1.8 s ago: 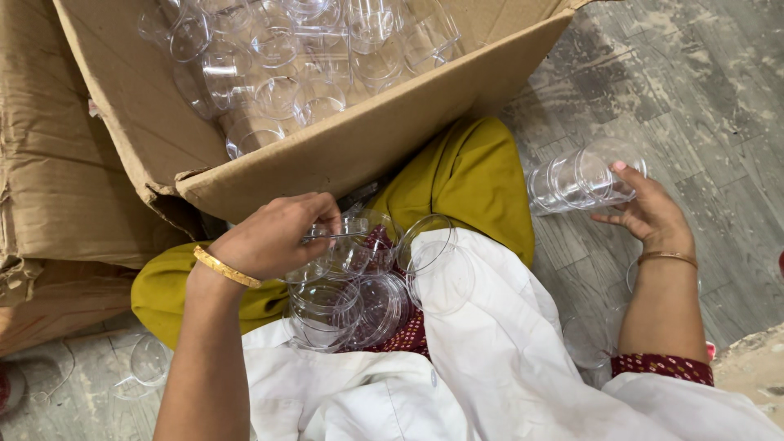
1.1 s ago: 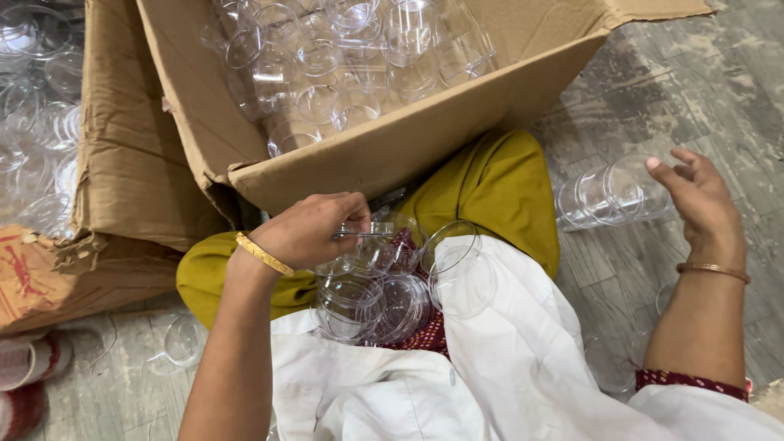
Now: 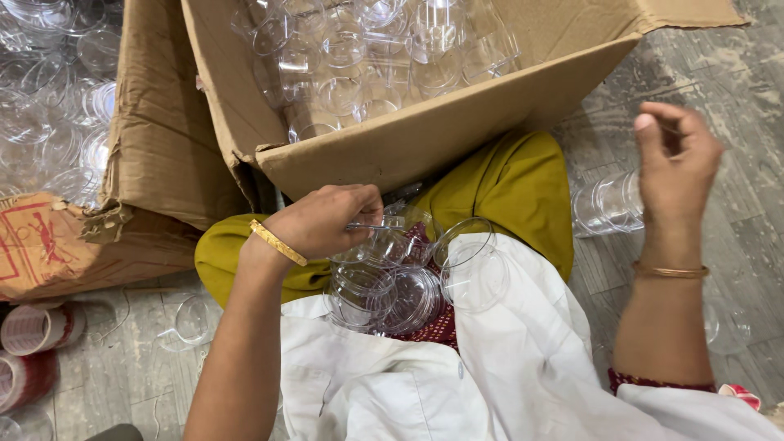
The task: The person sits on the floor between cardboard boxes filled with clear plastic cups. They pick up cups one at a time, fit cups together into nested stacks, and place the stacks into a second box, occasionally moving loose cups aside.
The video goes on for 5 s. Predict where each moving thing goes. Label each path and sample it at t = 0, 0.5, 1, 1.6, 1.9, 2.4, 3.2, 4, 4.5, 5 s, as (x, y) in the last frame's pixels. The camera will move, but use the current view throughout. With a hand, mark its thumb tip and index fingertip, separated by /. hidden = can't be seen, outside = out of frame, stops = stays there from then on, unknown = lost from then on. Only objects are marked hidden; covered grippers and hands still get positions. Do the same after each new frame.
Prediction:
stack of clear plastic containers: (616, 203) (616, 203) (617, 203) (629, 204) (634, 195) stops
clear round plastic lid: (377, 224) (376, 224) (378, 223) (381, 223) (381, 224) (419, 189) (481, 15) (452, 27) (530, 124) (513, 180)
clear plastic container with lettering: hidden hidden hidden hidden hidden hidden (368, 57) (399, 86) (435, 148) (442, 157)
left hand: (366, 232)/(369, 217) (365, 234)/(369, 217) (368, 235)/(372, 218) (368, 234)/(372, 218) (368, 234)/(372, 217) (418, 172)/(406, 158) (389, 61)/(373, 44) (384, 69)/(338, 1) (449, 189)/(412, 90) (448, 180)/(392, 145)
right hand: (640, 124)/(645, 114) (629, 131)/(632, 118) (603, 190)/(636, 162) (663, 183)/(676, 173) (682, 178)/(712, 164) (406, 243)/(404, 143) outside (440, 65)/outside (531, 164)/(556, 60) (474, 217)/(522, 122)

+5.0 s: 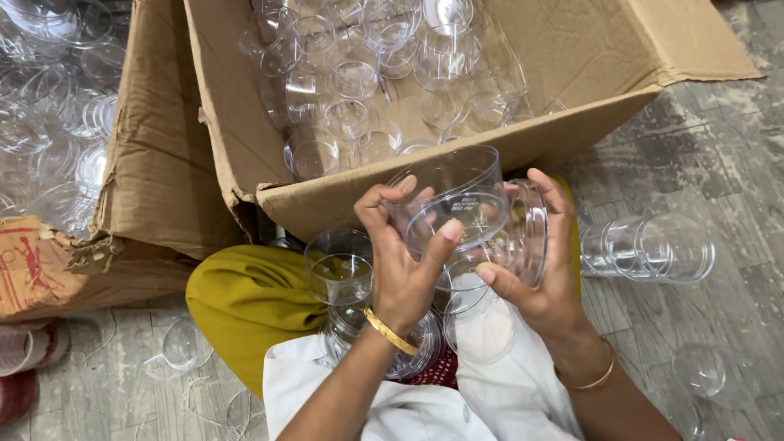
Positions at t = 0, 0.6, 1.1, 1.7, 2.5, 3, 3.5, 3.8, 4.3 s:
clear round plastic lid: (524, 235) (494, 231) (598, 164) (442, 115) (395, 95) (392, 111) (384, 110) (685, 188) (709, 235)
clear plastic container with lettering: (450, 202) (448, 239) (399, 261) (407, 251) (407, 251) (407, 251) (407, 251) hidden hidden
clear round plastic container: hidden hidden (529, 178) (352, 143) (348, 104) (340, 115) (350, 115) (653, 197) (694, 241)
left hand: (455, 230)/(398, 187) (480, 263)/(430, 134) (433, 300)/(374, 179) (362, 170)/(313, 70) (315, 75)/(330, 51) (327, 83)/(341, 59) (307, 75)/(349, 59) (325, 71)/(363, 94) (334, 82)/(358, 100)
right hand: (482, 273)/(536, 173) (550, 228)/(503, 243) (648, 144)/(606, 169) (444, 140)/(443, 67) (384, 151)/(400, 36) (385, 174)/(381, 63) (378, 169)/(397, 56) (624, 215)/(721, 141) (668, 252)/(734, 209)

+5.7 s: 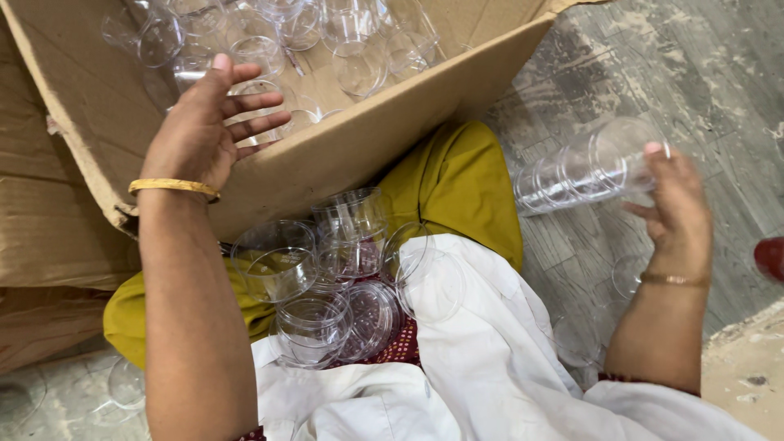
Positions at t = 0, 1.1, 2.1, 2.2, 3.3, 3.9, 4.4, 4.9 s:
clear round plastic container: (612, 160) (595, 162) (595, 162) (595, 162) (595, 162) (595, 162) hidden hidden
clear round plastic container: hidden (237, 153) (235, 163) (227, 135) (231, 107) (243, 105) (615, 83) (650, 133)
clear round plastic lid: hidden hidden (361, 123) (289, 110) (263, 97) (276, 90) (655, 74) (671, 124)
clear round plastic container: hidden hidden hidden hidden (261, 277) (261, 277) (281, 257) (153, 15)
left hand: (220, 57)/(255, 72) (251, 173)/(154, 81) (128, 145)/(185, 87) (122, 128)/(173, 68) (189, 83)/(212, 39) (192, 64)/(230, 50) (297, 280)/(289, 275) (74, 44)/(101, 50)
right hand: (654, 146)/(663, 140) (387, 211)/(397, 159) (385, 54)/(392, 29) (293, 77)/(285, 54) (284, 167)/(231, 29) (276, 157)/(227, 24) (605, 115)/(697, 13) (623, 155)/(683, 98)

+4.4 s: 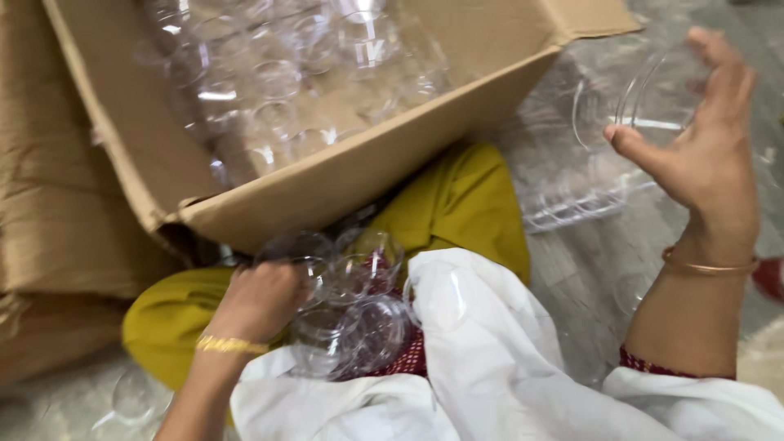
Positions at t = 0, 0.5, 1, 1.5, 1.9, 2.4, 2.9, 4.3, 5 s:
clear round plastic container: (619, 108) (650, 155) (664, 153) hidden hidden hidden hidden hidden hidden
clear round plastic lid: (655, 100) (669, 147) (679, 147) hidden hidden hidden hidden hidden hidden
clear round plastic container: (300, 267) (217, 40) (157, 63) (141, 57) (199, 78) (228, 90) (248, 97) (269, 90) (710, 140)
clear round plastic lid: hidden hidden hidden hidden hidden (296, 48) (298, 79) (305, 78) (738, 133)
left hand: (311, 292)/(302, 287) (137, 63)/(152, 69) (92, 77)/(92, 48) (62, 96)/(109, 46) (115, 63)/(152, 45) (155, 56)/(200, 27) (196, 65)/(213, 55) (234, 58)/(235, 34) (271, 108)/(278, 94)
right hand: (609, 137)/(692, 47) (626, 175)/(680, 123) (641, 156)/(694, 108) (377, 225)/(359, 212) (368, 234)/(356, 226) (301, 33)/outside (300, 144)/(294, 22) (292, 131)/(286, 14) (692, 167)/(742, 142)

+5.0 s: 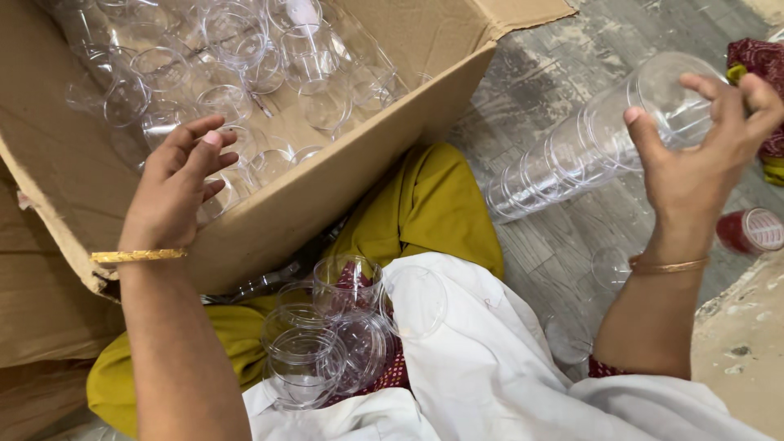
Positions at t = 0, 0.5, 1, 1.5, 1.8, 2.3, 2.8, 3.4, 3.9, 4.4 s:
stack of clear plastic containers: (590, 147) (590, 147) (607, 140) (603, 104) (609, 50) outside outside outside outside hidden
clear round plastic container: (655, 110) (663, 107) (674, 106) hidden hidden hidden hidden hidden hidden hidden
clear round plastic container: (349, 288) (349, 288) (349, 288) (349, 288) (349, 288) (349, 288) (349, 288) (349, 288) (348, 303) (246, 277)
left hand: (215, 137)/(223, 121) (216, 138)/(224, 124) (214, 140)/(220, 127) (215, 149)/(220, 132) (223, 155)/(226, 137) (231, 166)/(233, 149) (238, 157)/(237, 133) (372, 301)/(348, 253) (353, 346)/(346, 300) (203, 341)/(187, 227)
right hand: (643, 139)/(684, 109) (744, 119)/(738, 110) (495, 207)/(549, 197) (515, 167)/(559, 159) (534, 121)/(578, 113) (545, 53)/(550, 45) (485, 188)/(478, 188) (466, 186)/(463, 173) (341, 260)/(327, 236) (331, 245)/(336, 247)

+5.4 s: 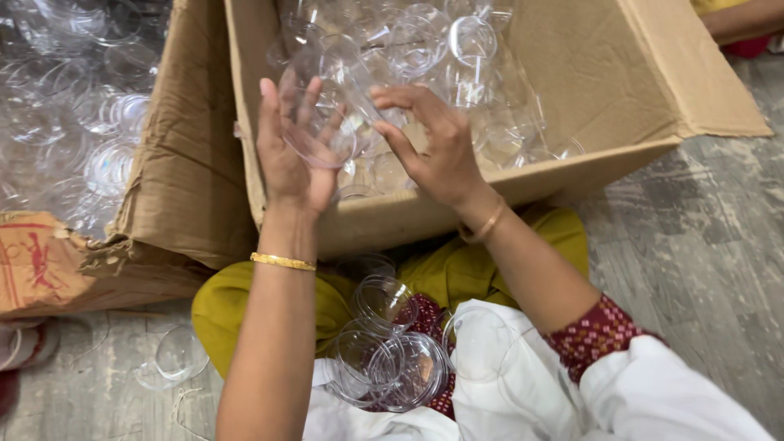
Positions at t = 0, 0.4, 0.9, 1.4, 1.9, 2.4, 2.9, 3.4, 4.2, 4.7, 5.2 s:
clear round plastic container: (321, 108) (356, 129) (358, 132) (372, 137) (618, 269) (608, 287) stops
clear round plastic lid: (364, 92) (388, 121) (384, 129) (395, 132) (622, 265) (611, 284) stops
clear round plastic container: hidden hidden hidden hidden hidden hidden (342, 125) (346, 81) (348, 111) (357, 129) (359, 131)
clear round plastic lid: hidden hidden hidden hidden hidden hidden hidden hidden (483, 84) (412, 128) (406, 126)
left hand: (264, 86)/(291, 69) (327, 93)/(329, 81) (331, 95)/(349, 101) (339, 102)/(345, 81) (337, 100)/(337, 91) (354, 121)/(336, 102) (359, 106)/(281, 69) (354, 108)/(307, 55) (276, 97)/(318, 50) (352, 114)/(342, 73) (351, 114)/(344, 72)
right hand: (378, 118)/(384, 88) (383, 167)/(401, 86) (378, 183)/(380, 77) (376, 168)/(397, 65) (585, 271)/(658, 248) (471, 100)/(468, 49) (407, 96)/(404, 109) (458, 141)/(458, 124) (493, 119)/(492, 45) (400, 176)/(428, 72) (395, 182)/(423, 77)

